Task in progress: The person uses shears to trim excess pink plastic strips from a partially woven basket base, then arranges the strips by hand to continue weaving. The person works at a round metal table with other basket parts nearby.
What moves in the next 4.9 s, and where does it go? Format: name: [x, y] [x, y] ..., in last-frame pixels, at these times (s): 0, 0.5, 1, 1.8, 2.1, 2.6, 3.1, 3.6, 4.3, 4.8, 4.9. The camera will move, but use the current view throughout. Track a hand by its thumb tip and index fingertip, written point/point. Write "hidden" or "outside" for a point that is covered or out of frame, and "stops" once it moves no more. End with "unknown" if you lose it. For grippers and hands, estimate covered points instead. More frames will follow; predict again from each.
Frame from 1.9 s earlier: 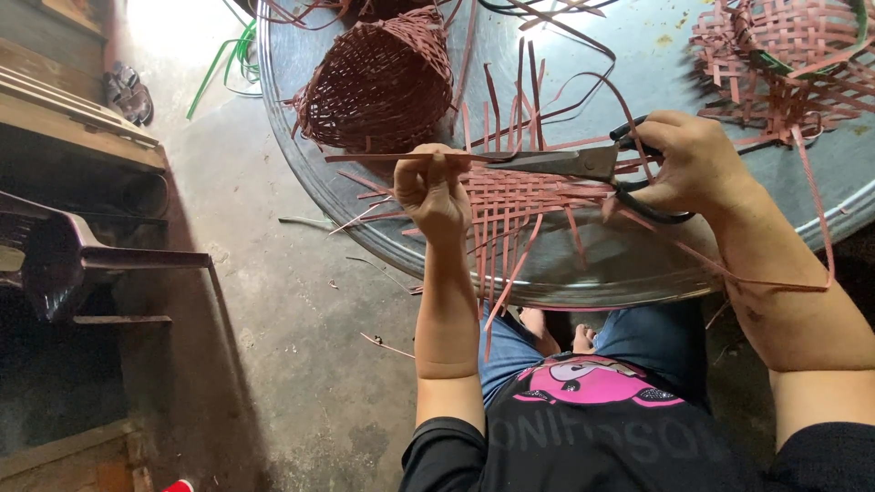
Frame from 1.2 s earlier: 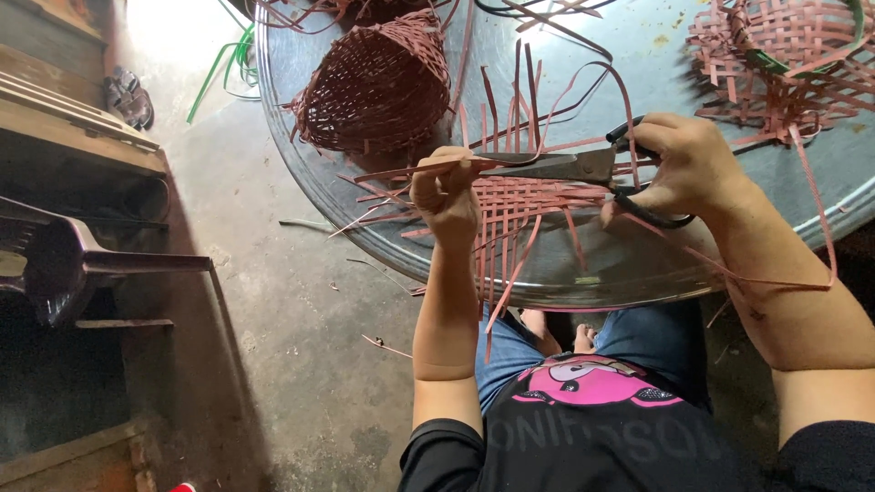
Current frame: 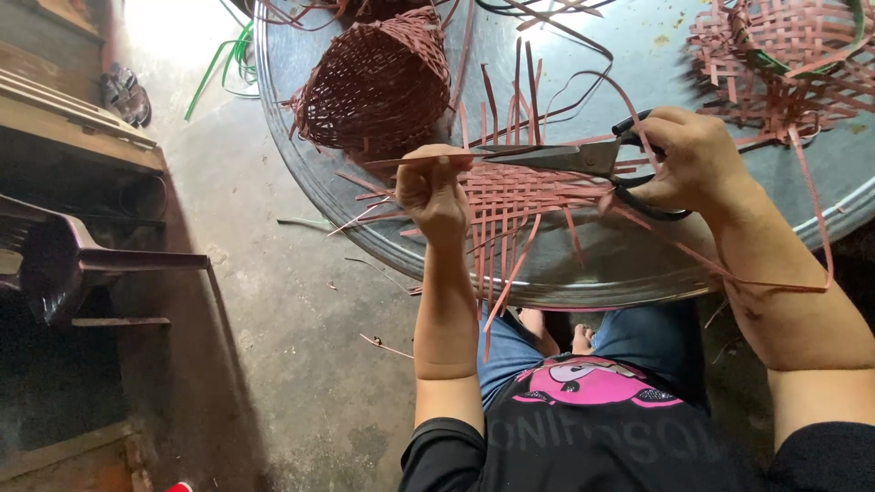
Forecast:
pink plastic strip: [462, 157] [480, 162] [478, 161] [466, 155] [472, 156] [493, 161] [492, 162] [492, 161] [502, 160] stops
left hand: [446, 161]/[439, 160] [470, 165]/[464, 163] [469, 170]/[458, 169] [441, 174]/[409, 142] [447, 163]/[436, 165] [473, 165]/[467, 162] [468, 165]/[457, 164] [466, 166]/[455, 172] [481, 176]/[470, 168] [474, 166]/[456, 159] [464, 186]/[455, 162]
right hand: [611, 187]/[627, 130] [599, 206]/[632, 142] [596, 208]/[621, 141] [600, 189]/[630, 131] [601, 189]/[628, 128] [609, 186]/[623, 130] [598, 206]/[619, 143] [600, 193]/[619, 145] [599, 212]/[617, 134] stops

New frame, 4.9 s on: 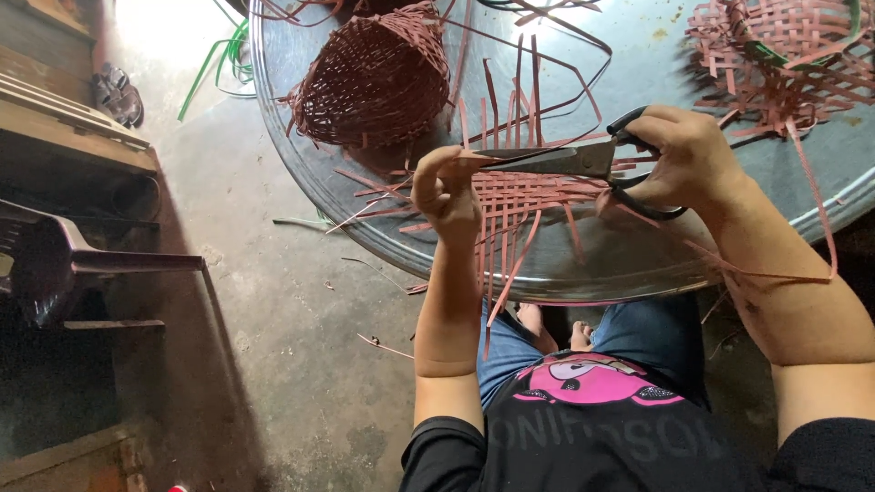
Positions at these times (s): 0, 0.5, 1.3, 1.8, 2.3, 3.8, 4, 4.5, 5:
pink plastic strip: [503, 160] [500, 157] [502, 150] [499, 152] [504, 150] [519, 146] [522, 147] [527, 145] [534, 147]
left hand: [465, 181]/[457, 156] [453, 161]/[454, 158] [466, 159]/[473, 156] [461, 158]/[470, 158] [459, 154]/[466, 153] [475, 145]/[480, 149] [469, 148]/[479, 149] [481, 146]/[478, 142] [483, 147]/[480, 133]
right hand: [599, 201]/[617, 137] [600, 189]/[617, 137] [598, 189]/[617, 136] [605, 181]/[621, 136] [608, 176]/[621, 132] [610, 182]/[625, 134] [604, 198]/[622, 134] [606, 183]/[622, 136] [601, 192]/[623, 142]

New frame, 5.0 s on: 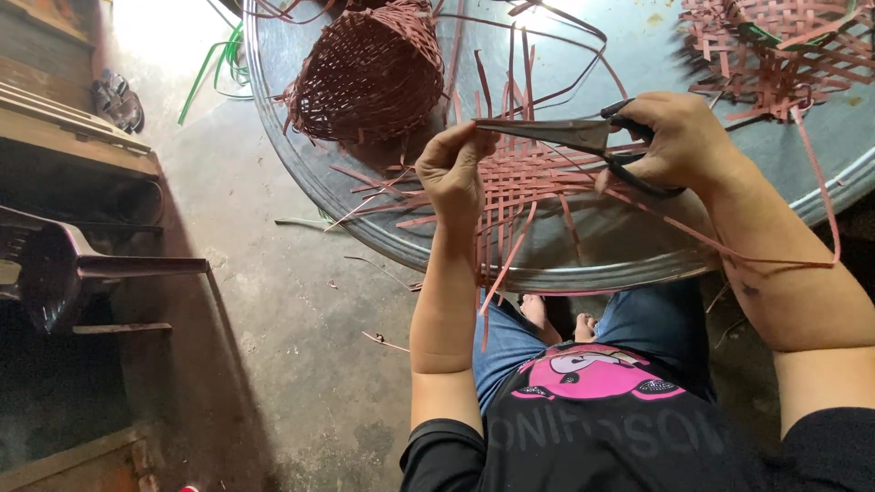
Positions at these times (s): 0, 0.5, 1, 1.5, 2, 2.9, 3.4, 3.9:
black-handled shears: [591, 137] [597, 133] [595, 133] [617, 99] [656, 42] [637, 37] [643, 30] [643, 30]
pink plastic strip: [526, 138] [537, 139] [551, 144] [563, 145] [568, 159] [582, 146] [587, 118] [554, 102]
left hand: [476, 140]/[472, 125] [502, 142]/[498, 130] [495, 139]/[490, 131] [485, 131]/[482, 121] [456, 117]/[460, 119] [434, 68]/[434, 68] [448, 70]/[448, 69] [416, 55]/[412, 51]
right hand: [595, 182]/[616, 131] [600, 187]/[623, 116] [601, 178]/[626, 116] [648, 122]/[647, 88] [659, 49]/[684, 22] [668, 22]/[679, 14] [675, 66]/[637, 58] [637, 147]/[618, 145]

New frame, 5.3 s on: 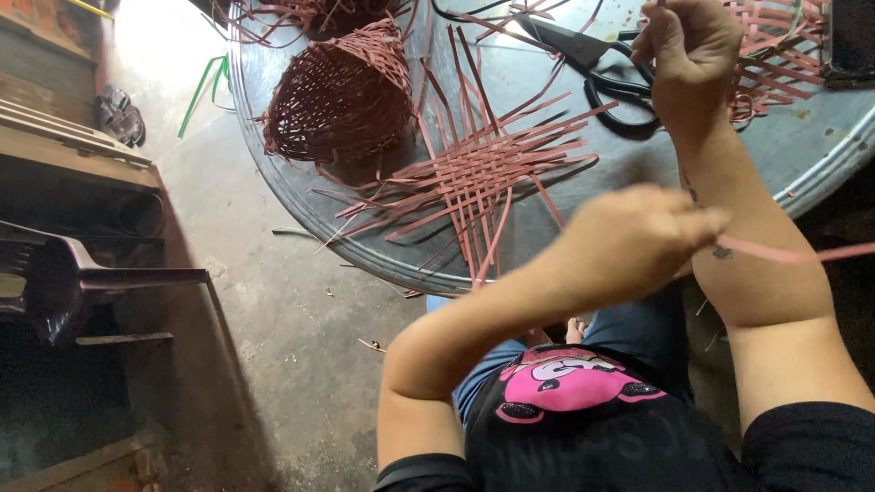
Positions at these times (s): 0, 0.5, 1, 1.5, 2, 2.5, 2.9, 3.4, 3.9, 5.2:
flat woven pink basket base: [479, 167] [479, 167] [479, 167] [492, 166] [494, 170] [499, 167] [502, 168] [496, 167] [491, 167] [501, 170]
pink plastic strip: [659, 7] [679, 40] [697, 69] [713, 96] hidden hidden hidden [666, 104] stops
right hand: [657, 10]/[645, 17] [733, 3]/outside [610, 57]/[603, 57] [575, 116]/[570, 101] [596, 78]/[604, 66] [576, 72]/[579, 43] [564, 74]/[573, 54] [536, 152]/[538, 145] [533, 155]/[530, 152] [550, 177]/[543, 158]

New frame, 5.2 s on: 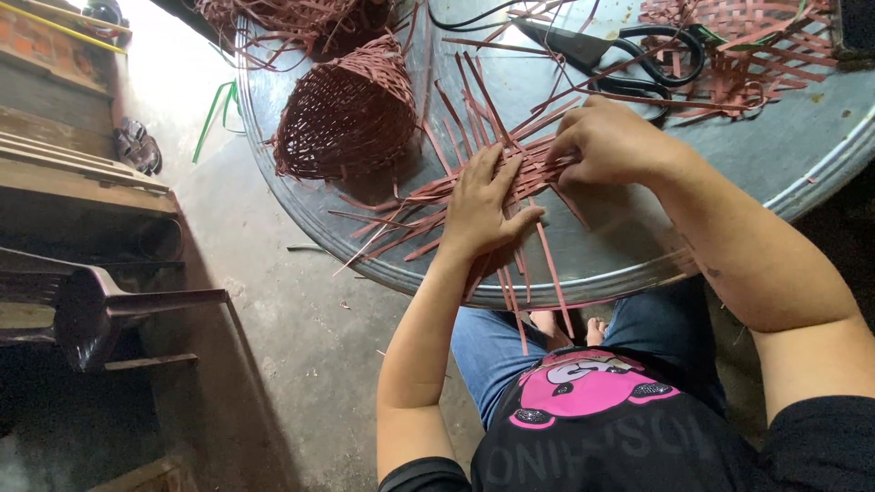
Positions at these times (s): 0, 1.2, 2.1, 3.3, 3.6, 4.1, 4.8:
left hand: [542, 212]/[520, 157] [543, 215]/[515, 158] [545, 214]/[513, 164] [520, 185]/[516, 151] [519, 185]/[511, 148] [515, 192]/[529, 158] [505, 196]/[513, 176]
right hand: [556, 182]/[548, 163] [549, 191]/[539, 158] [543, 202]/[530, 164] [542, 211]/[541, 188] [544, 209]/[542, 188] [547, 224]/[535, 205] [560, 200]/[553, 185]

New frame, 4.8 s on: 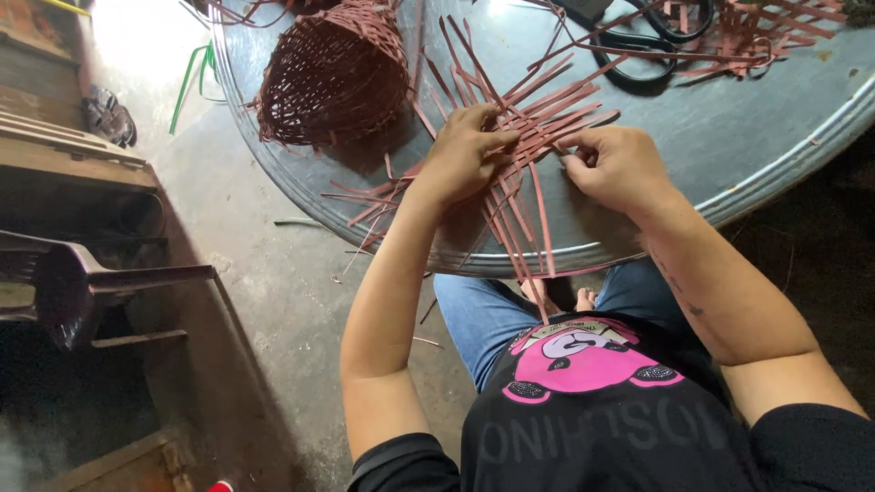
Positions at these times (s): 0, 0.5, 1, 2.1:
flat woven pink basket base: [500, 144] [510, 146] [514, 143] [518, 146]
left hand: [508, 158]/[516, 136] [535, 152]/[517, 119] [540, 149]/[526, 110] [541, 149]/[524, 119]
right hand: [567, 160]/[559, 143] [576, 145]/[564, 130] [576, 145]/[561, 133] [573, 165]/[562, 152]

